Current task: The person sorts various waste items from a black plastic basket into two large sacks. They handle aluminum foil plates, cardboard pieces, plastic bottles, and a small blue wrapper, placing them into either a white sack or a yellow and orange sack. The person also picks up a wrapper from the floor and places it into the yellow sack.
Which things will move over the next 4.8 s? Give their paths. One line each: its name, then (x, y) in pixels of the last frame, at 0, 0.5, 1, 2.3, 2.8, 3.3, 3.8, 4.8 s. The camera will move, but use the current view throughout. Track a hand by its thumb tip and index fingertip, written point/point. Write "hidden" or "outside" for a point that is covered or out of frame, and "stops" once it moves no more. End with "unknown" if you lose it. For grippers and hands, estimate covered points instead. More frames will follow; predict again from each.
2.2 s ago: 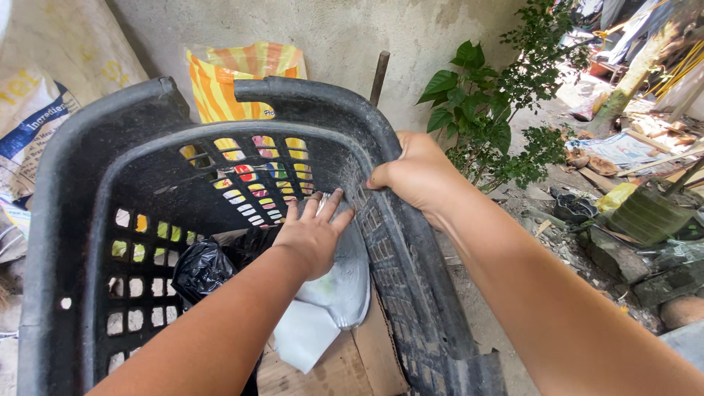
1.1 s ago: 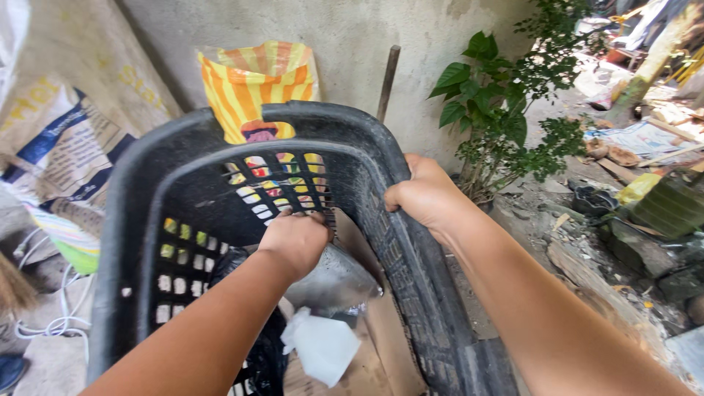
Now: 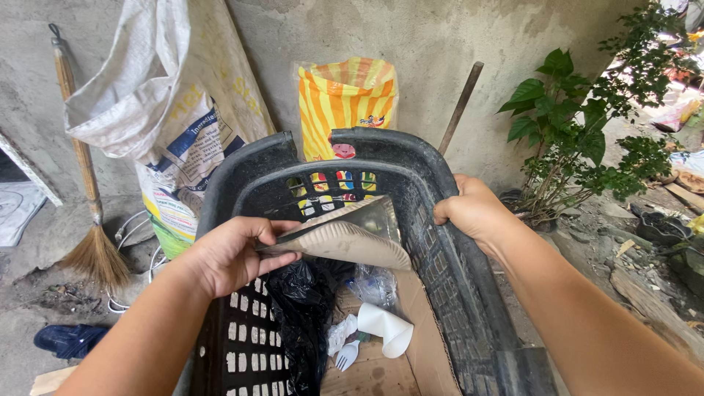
black plastic basket: (352, 280) (354, 268) (342, 243) (284, 188) (295, 181) (293, 181) (296, 173) (286, 176)
foil-lined paper plate: (347, 236) (328, 193) (257, 156) (149, 59) (171, 89) hidden hidden hidden
white woven sack: (132, 88) (132, 88) (132, 88) (132, 88) (132, 88) (138, 47) (151, 20) (164, 89)
left hand: (273, 241)/(300, 229) (260, 204)/(268, 190) (183, 193)/(181, 171) (126, 51)/(126, 42) (149, 101)/(139, 104) (184, 74)/(171, 74) (228, 75)/(250, 55) (147, 120)/(140, 105)
right hand: (437, 217)/(428, 195) (436, 203)/(426, 185) (415, 168)/(402, 155) (365, 146)/(363, 135) (372, 143)/(373, 133) (365, 143)/(367, 134) (366, 140)/(366, 131) (351, 136)/(353, 129)

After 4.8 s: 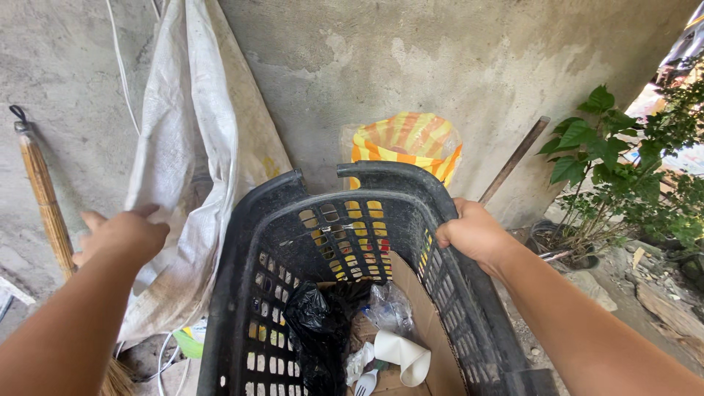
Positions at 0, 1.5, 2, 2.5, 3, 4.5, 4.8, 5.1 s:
black plastic basket: (357, 291) (383, 337) (464, 378) (523, 362) (539, 333) (408, 329) (404, 327) (418, 319)
white woven sack: (181, 187) (152, 198) stops
folded brown cardboard piece: (435, 363) (435, 363) (435, 363) (435, 363) (435, 363) (375, 340) (377, 290) (370, 275)
left hand: (161, 228)/(148, 206) (217, 227)/(197, 201) (300, 302)/(300, 271) (423, 319)/(444, 278) (423, 339)/(452, 301) (329, 287)/(349, 276) (331, 254)/(347, 253) (330, 256)/(319, 248)
right hand: (443, 240)/(433, 220) (461, 245)/(448, 224) (486, 253)/(470, 230) (486, 257)/(468, 232) (489, 260)/(468, 235) (469, 272)/(454, 253) (475, 270)/(464, 255) (479, 272)/(469, 255)

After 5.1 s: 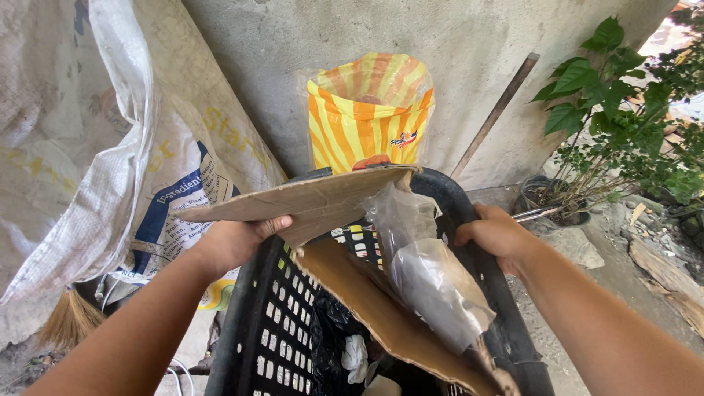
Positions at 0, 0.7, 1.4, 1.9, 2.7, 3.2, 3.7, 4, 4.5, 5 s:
black plastic basket: (363, 297) (361, 232) (259, 201) (301, 199) (306, 186) stops
folded brown cardboard piece: (352, 242) (365, 240) (336, 222) (338, 199) (356, 195) (379, 166) (372, 157) (366, 154) (368, 149) (365, 139)
left hand: (290, 223)/(282, 214) (286, 217)/(287, 213) (253, 197)/(251, 193) (261, 180)/(259, 176) (272, 167)/(273, 164) (298, 145)/(295, 142) (302, 145)/(314, 119) (293, 147)/(307, 114) (301, 132)/(300, 89) (305, 127)/(265, 101)
right hand: (457, 239)/(449, 220) (416, 223)/(405, 197) (365, 189)/(359, 196) (364, 174)/(359, 186) (391, 157)/(378, 177) (401, 131)/(388, 129) (372, 130)/(368, 130) (369, 126)/(373, 121) (368, 121)/(381, 116) (375, 113)/(383, 89)

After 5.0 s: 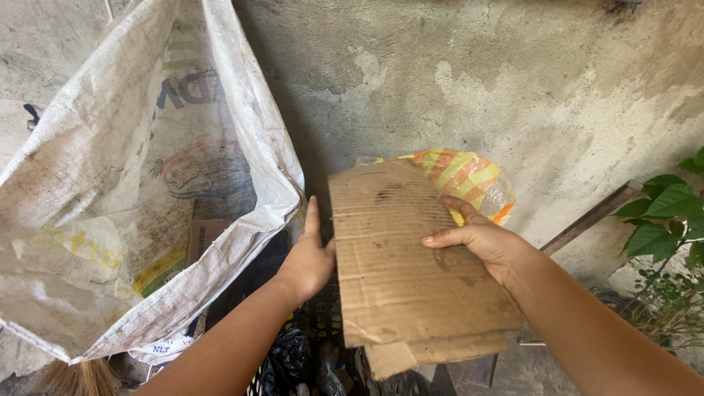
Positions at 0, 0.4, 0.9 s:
folded brown cardboard piece: (409, 262) (400, 239) (373, 252)
left hand: (344, 238)/(308, 197) (309, 205)/(344, 231) (324, 226)/(345, 235)
right hand: (427, 242)/(440, 202) (429, 224)/(444, 190) (396, 236)/(404, 214)

